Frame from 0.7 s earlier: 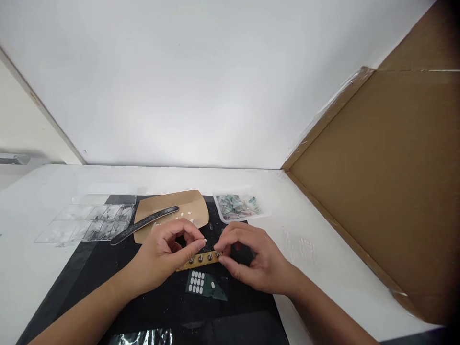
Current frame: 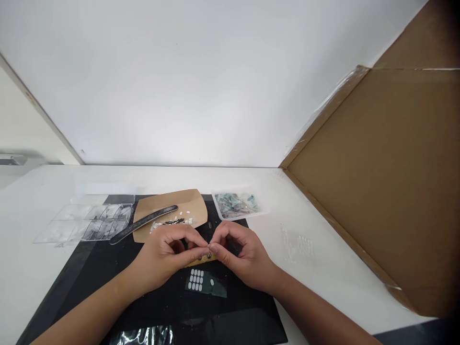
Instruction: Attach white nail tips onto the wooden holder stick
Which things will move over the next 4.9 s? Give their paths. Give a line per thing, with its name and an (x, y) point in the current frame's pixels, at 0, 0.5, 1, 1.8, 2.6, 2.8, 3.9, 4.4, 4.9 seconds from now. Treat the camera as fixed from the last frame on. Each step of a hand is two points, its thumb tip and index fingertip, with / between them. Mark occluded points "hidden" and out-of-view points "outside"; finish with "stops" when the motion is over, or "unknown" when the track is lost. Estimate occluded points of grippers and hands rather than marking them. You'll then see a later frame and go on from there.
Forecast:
white oval adhesive tab: (209, 247) (208, 242) (201, 256) (197, 257) hidden hidden (196, 256) (199, 256) (200, 256)
left hand: (208, 249)/(206, 250) (202, 247)/(201, 246) (188, 226)/(185, 230) (188, 225)/(182, 233) (188, 226)/(181, 235) (188, 226)/(181, 234) (188, 245)/(203, 241) (202, 262)/(201, 259) (203, 257)/(203, 258)
right hand: (211, 245)/(214, 249) (211, 240)/(214, 246) (203, 252)/(205, 258) (202, 252)/(205, 258) (202, 254)/(203, 252) (202, 254)/(199, 250) (225, 249)/(207, 218) (220, 241)/(213, 213) (220, 241)/(211, 218)

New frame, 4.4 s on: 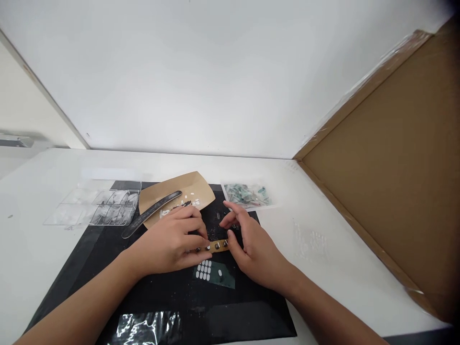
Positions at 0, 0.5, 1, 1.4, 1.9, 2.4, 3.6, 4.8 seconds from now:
clear green sheet of white oval tabs: (213, 273) (213, 273) (213, 273) (213, 273) (213, 273) (210, 278) (223, 247) (229, 259)
left hand: (211, 253)/(209, 250) (211, 248)/(211, 249) (212, 247)/(209, 241) (205, 233)/(207, 232) (199, 227)/(208, 215) (198, 227)/(209, 216) (212, 245)/(224, 248) (222, 256)/(229, 257)
right hand: (230, 232)/(223, 204) (230, 233)/(220, 209) (220, 248)/(219, 240) (216, 293)/(216, 264) (218, 305)/(225, 271) (222, 281)/(227, 282) (232, 241)/(232, 243) (226, 253)/(230, 255)

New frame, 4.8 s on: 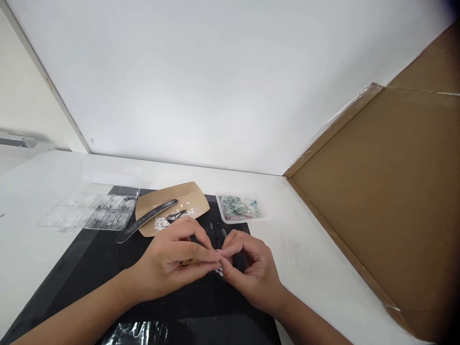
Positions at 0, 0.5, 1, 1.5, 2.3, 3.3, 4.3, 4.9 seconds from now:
clear green sheet of white oval tabs: (221, 265) (217, 268) (211, 284) (220, 296) stops
white oval adhesive tab: hidden (218, 252) (213, 240) (214, 246) (216, 251) (212, 253) stops
left hand: (214, 262)/(220, 262) (213, 261)/(220, 261) (210, 245)/(212, 243) (213, 250)/(213, 244) (215, 256)/(215, 253) (207, 254)/(210, 248) (211, 255)/(214, 248) (213, 261)/(217, 236)
right hand: (218, 260)/(222, 262) (221, 257)/(224, 258) (224, 311)/(217, 294) (227, 248)/(222, 243) (220, 249)/(222, 253) (214, 252)/(215, 255) (213, 248)/(215, 248) (218, 298)/(228, 280)

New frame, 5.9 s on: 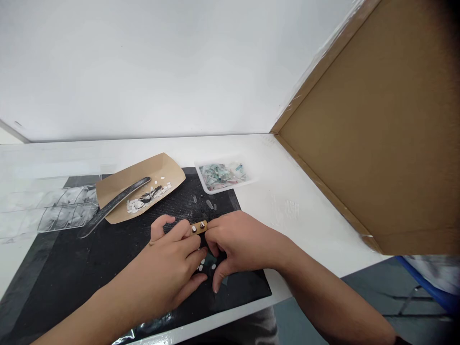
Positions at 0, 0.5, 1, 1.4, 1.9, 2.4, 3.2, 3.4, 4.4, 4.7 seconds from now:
clear green sheet of white oval tabs: (211, 267) (210, 270) (210, 262) (210, 254) (221, 263) (219, 270) (208, 257) stops
white oval adhesive tab: hidden hidden hidden hidden hidden (212, 273) (202, 239) (200, 237) (199, 231) (198, 229)
left hand: (206, 273)/(203, 261) (203, 275)/(199, 267) (204, 254)/(198, 265) (201, 250)/(212, 244) (204, 260)/(218, 261) (203, 267)/(213, 273) (199, 239)/(204, 243) (197, 237)/(201, 239) (198, 233)/(197, 233) (199, 231)/(191, 232)
right hand: (211, 290)/(221, 255) (215, 293)/(217, 261) (209, 265)/(213, 259) (215, 260)/(208, 252) (218, 269)/(214, 263) (217, 282)/(212, 270) (208, 249)/(207, 238) (205, 244)/(205, 239) (201, 240)/(197, 231) (201, 237)/(197, 229)

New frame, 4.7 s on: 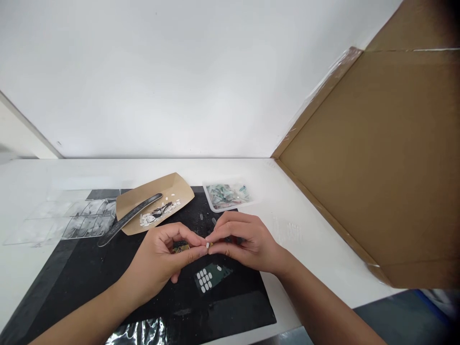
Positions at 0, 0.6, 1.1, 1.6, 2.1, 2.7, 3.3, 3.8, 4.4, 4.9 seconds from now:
left hand: (208, 246)/(200, 247) (196, 239)/(199, 234) (207, 250)/(205, 242) (207, 242)/(206, 242) (206, 243)/(206, 241) (206, 243)/(206, 242) (211, 248)/(205, 245) (177, 219)/(191, 204) (160, 222)/(135, 216) (161, 232)/(168, 216)
right hand: (210, 251)/(207, 244) (214, 238)/(214, 242) (212, 236)/(211, 242) (212, 237)/(210, 244) (212, 236)/(211, 242) (206, 241)/(208, 235) (225, 201)/(217, 209) (223, 205)/(215, 211) (227, 202)/(216, 198) (206, 258)/(203, 235)

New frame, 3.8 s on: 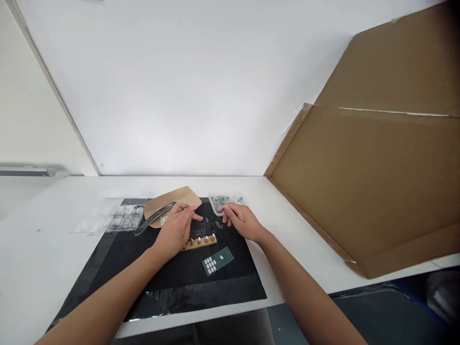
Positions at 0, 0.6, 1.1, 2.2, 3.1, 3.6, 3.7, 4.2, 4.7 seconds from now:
small metal nail stand peg: (213, 237) (213, 237) (213, 237) (214, 226) (212, 228) (211, 238) (211, 238) (212, 245) hidden
left hand: (193, 215)/(202, 205) (183, 213)/(176, 200) (182, 223)/(187, 211) (199, 246)/(199, 239) (202, 232)/(216, 225) (205, 234)/(214, 235) (205, 235)/(214, 237) (208, 241)/(214, 244) (203, 236)/(209, 238)
right hand: (224, 206)/(219, 213) (228, 206)/(219, 204) (213, 245)/(210, 231) (217, 229)/(216, 228) (209, 230)/(210, 232) (210, 240)/(211, 239) (210, 242)/(211, 240) (210, 248)/(214, 246) (210, 238)/(210, 239)

